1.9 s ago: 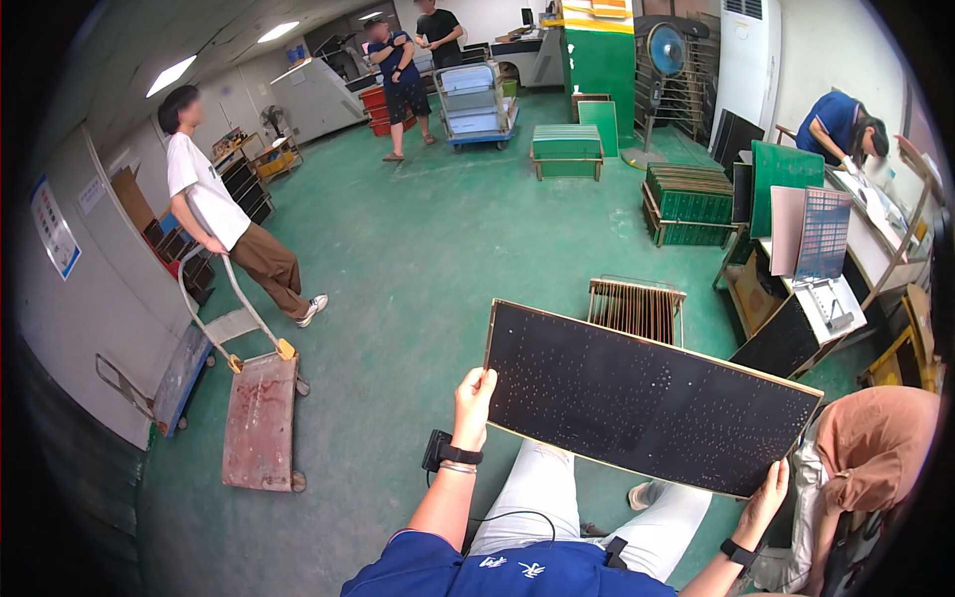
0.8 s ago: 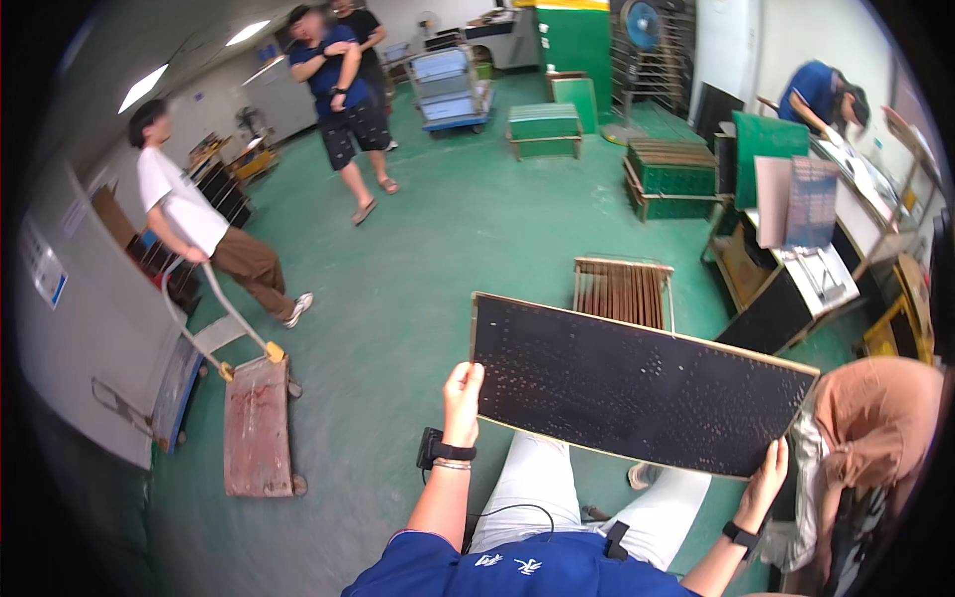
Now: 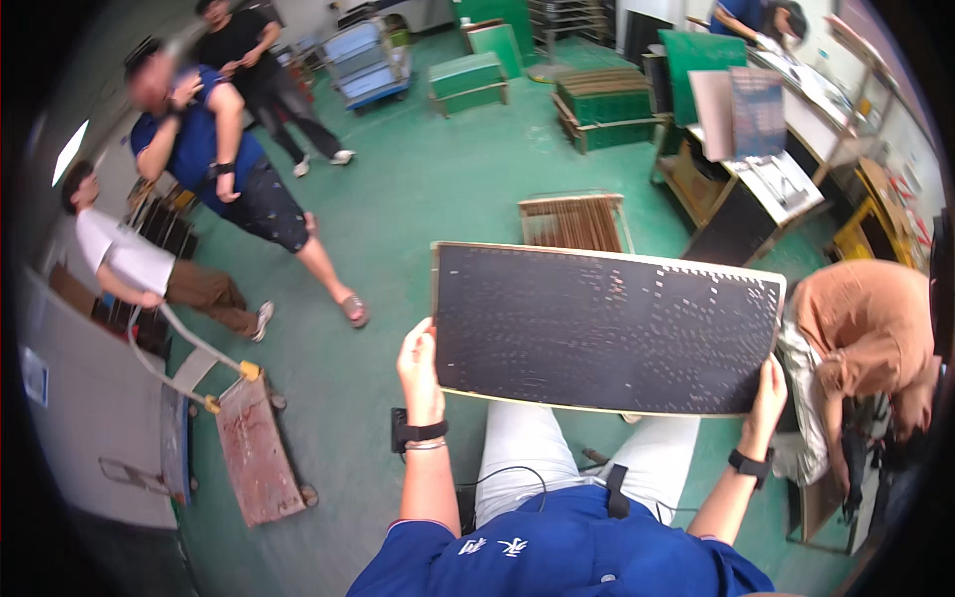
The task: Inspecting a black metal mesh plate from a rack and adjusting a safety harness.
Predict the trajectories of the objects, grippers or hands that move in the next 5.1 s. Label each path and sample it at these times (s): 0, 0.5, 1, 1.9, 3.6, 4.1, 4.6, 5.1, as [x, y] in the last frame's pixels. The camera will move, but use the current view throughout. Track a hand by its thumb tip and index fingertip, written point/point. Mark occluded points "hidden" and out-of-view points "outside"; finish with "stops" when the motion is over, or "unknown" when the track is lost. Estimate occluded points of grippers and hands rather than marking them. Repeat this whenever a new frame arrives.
black perforated rectangular panel: [604, 328] [609, 326] [605, 324] [609, 322] [597, 292] [587, 305] stops
left hand: [427, 334]/[430, 322] [451, 332]/[450, 317] [456, 326]/[457, 312] [448, 300]/[445, 289] [537, 366]/[538, 363] [540, 360]/[541, 360] [541, 398]/[545, 403] [521, 532]/[531, 516]
right hand: [769, 364]/[767, 352] [782, 360]/[778, 347] [781, 359]/[779, 348] [772, 361]/[764, 348] [663, 321]/[655, 317] [647, 342]/[644, 344] [665, 347]/[659, 343] [685, 545]/[678, 543]

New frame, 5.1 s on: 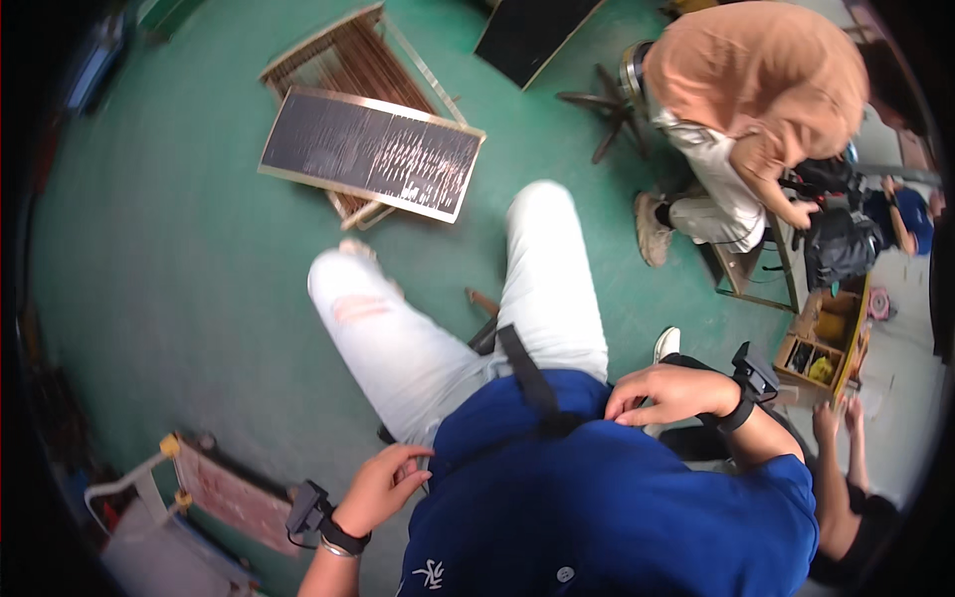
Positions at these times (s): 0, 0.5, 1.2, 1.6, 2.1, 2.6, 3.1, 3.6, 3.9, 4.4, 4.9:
left hand: [431, 483]/[428, 459] [370, 434]/[372, 428] [372, 328]/[383, 314] [393, 314]/[405, 299] [352, 313]/[367, 294] [294, 283]/[314, 265] [234, 250]/[259, 231] [175, 231]/[237, 202] [310, 525]/[383, 419] [372, 484]/[428, 416] [352, 469]/[412, 434]
right hand: [626, 425]/[617, 419] [650, 396]/[642, 394] [818, 480]/[810, 456] outside/[645, 585] outside [646, 587]/[626, 570] [676, 560]/[662, 552] [841, 411]/[801, 393] [819, 497]/[773, 492] [776, 519]/[748, 511] [779, 476]/[736, 479]

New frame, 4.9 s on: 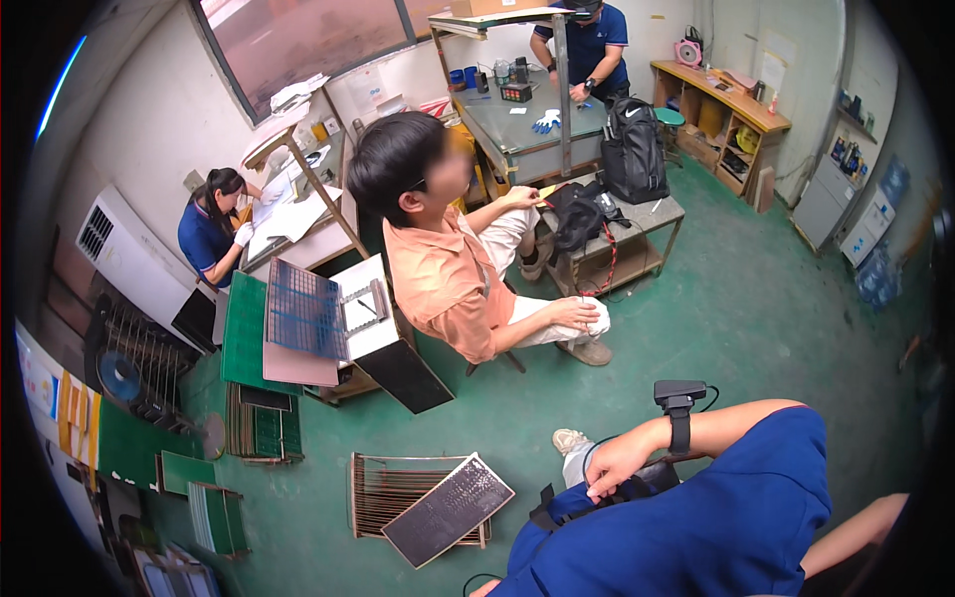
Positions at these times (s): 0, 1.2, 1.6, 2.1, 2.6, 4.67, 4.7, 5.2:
left hand: [498, 586]/[510, 574] [478, 576]/[486, 570] [476, 576]/[483, 569] [471, 570]/[478, 563] [492, 582]/[496, 572] outside outside outside
right hand: [593, 496]/[601, 499] [591, 503]/[601, 499] [590, 505]/[600, 500] [597, 500]/[604, 496] [595, 501]/[596, 498] [610, 492]/[591, 494] stops

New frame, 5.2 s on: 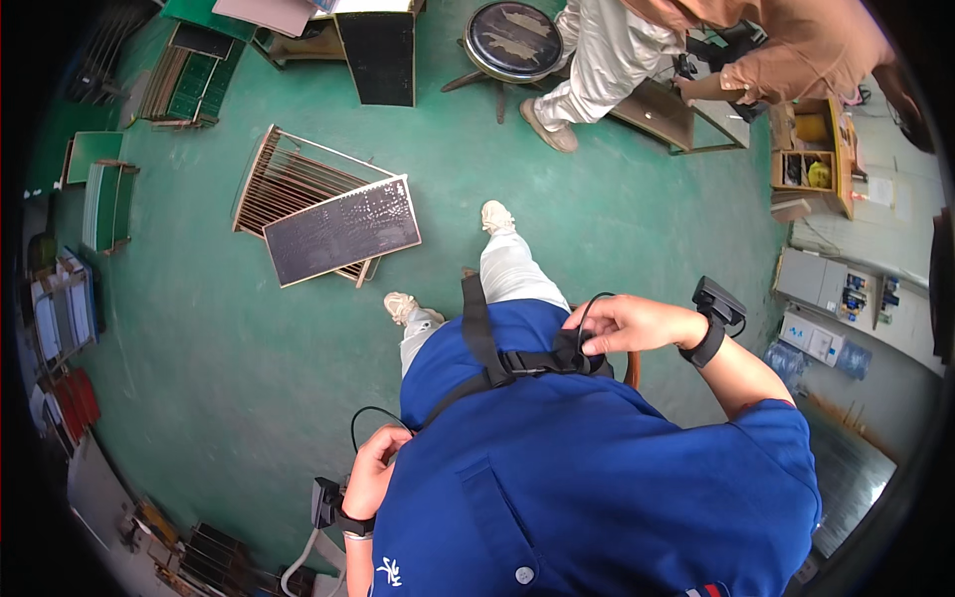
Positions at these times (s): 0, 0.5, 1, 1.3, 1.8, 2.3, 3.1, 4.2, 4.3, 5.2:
left hand: [415, 455]/[413, 446] [412, 452]/[408, 445] [408, 448]/[405, 440] [410, 442]/[408, 435] [420, 440]/[408, 436] [384, 418]/[390, 413] [418, 454]/[417, 446] [270, 434]/[275, 438] [270, 451]/[273, 456] [204, 486]/[204, 486]
right hand: [592, 349]/[575, 334] [593, 304]/[580, 300] [595, 252]/[588, 239] [650, 210]/[623, 158] [589, 356]/[594, 344] [612, 312]/[599, 308] [691, 133]/[617, 133] [647, 180]/[649, 187] [651, 214]/[659, 229] [632, 95]/[621, 96]

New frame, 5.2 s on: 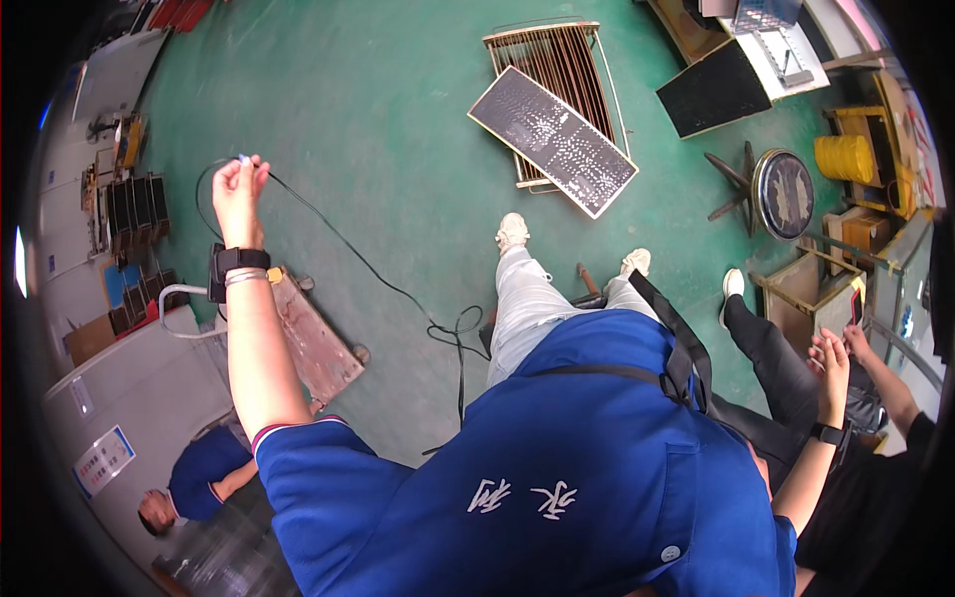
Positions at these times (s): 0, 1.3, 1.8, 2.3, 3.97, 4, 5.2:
left hand: [246, 161]/[243, 161] [397, 413]/[404, 405] [280, 307]/[282, 314] [218, 222]/[224, 217] [478, 276]/[481, 272] [480, 274]/[485, 269] [470, 249]/[474, 239]
right hand: [829, 340]/[823, 331] [748, 419]/[744, 418] [840, 370]/[837, 363] [885, 394]/[884, 386] [664, 307]/[659, 303] [666, 305]/[661, 301] [724, 243]/[721, 233]

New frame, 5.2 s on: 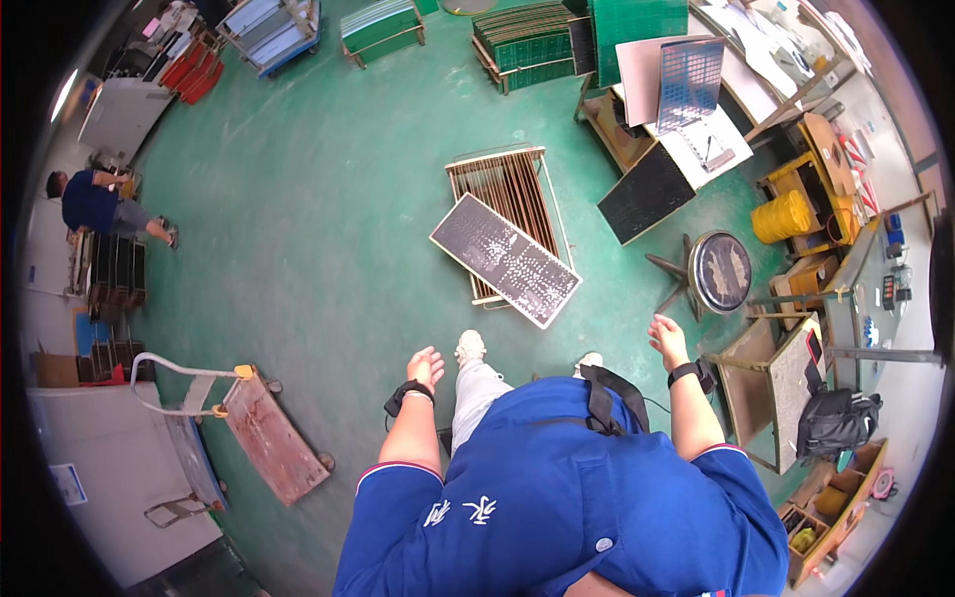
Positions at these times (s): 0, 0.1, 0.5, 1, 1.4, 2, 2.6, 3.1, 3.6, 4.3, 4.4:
left hand: [429, 356]/[432, 348] [427, 357]/[430, 349] [442, 365]/[444, 356] [448, 361]/[452, 356] [451, 363]/[455, 357] [453, 363]/[457, 358] [452, 366]/[457, 360] [451, 365]/[456, 361] [452, 369]/[456, 364] [429, 372]/[433, 365] [428, 373]/[431, 366]
right hand: [658, 325]/[655, 317] [652, 329]/[650, 322] [636, 360]/[634, 359] [629, 366]/[625, 362] [627, 363]/[624, 360] [623, 358]/[620, 356] [623, 364]/[619, 361] [621, 362]/[617, 360] [620, 364]/[617, 361] [637, 361]/[635, 355] [636, 361]/[633, 356]

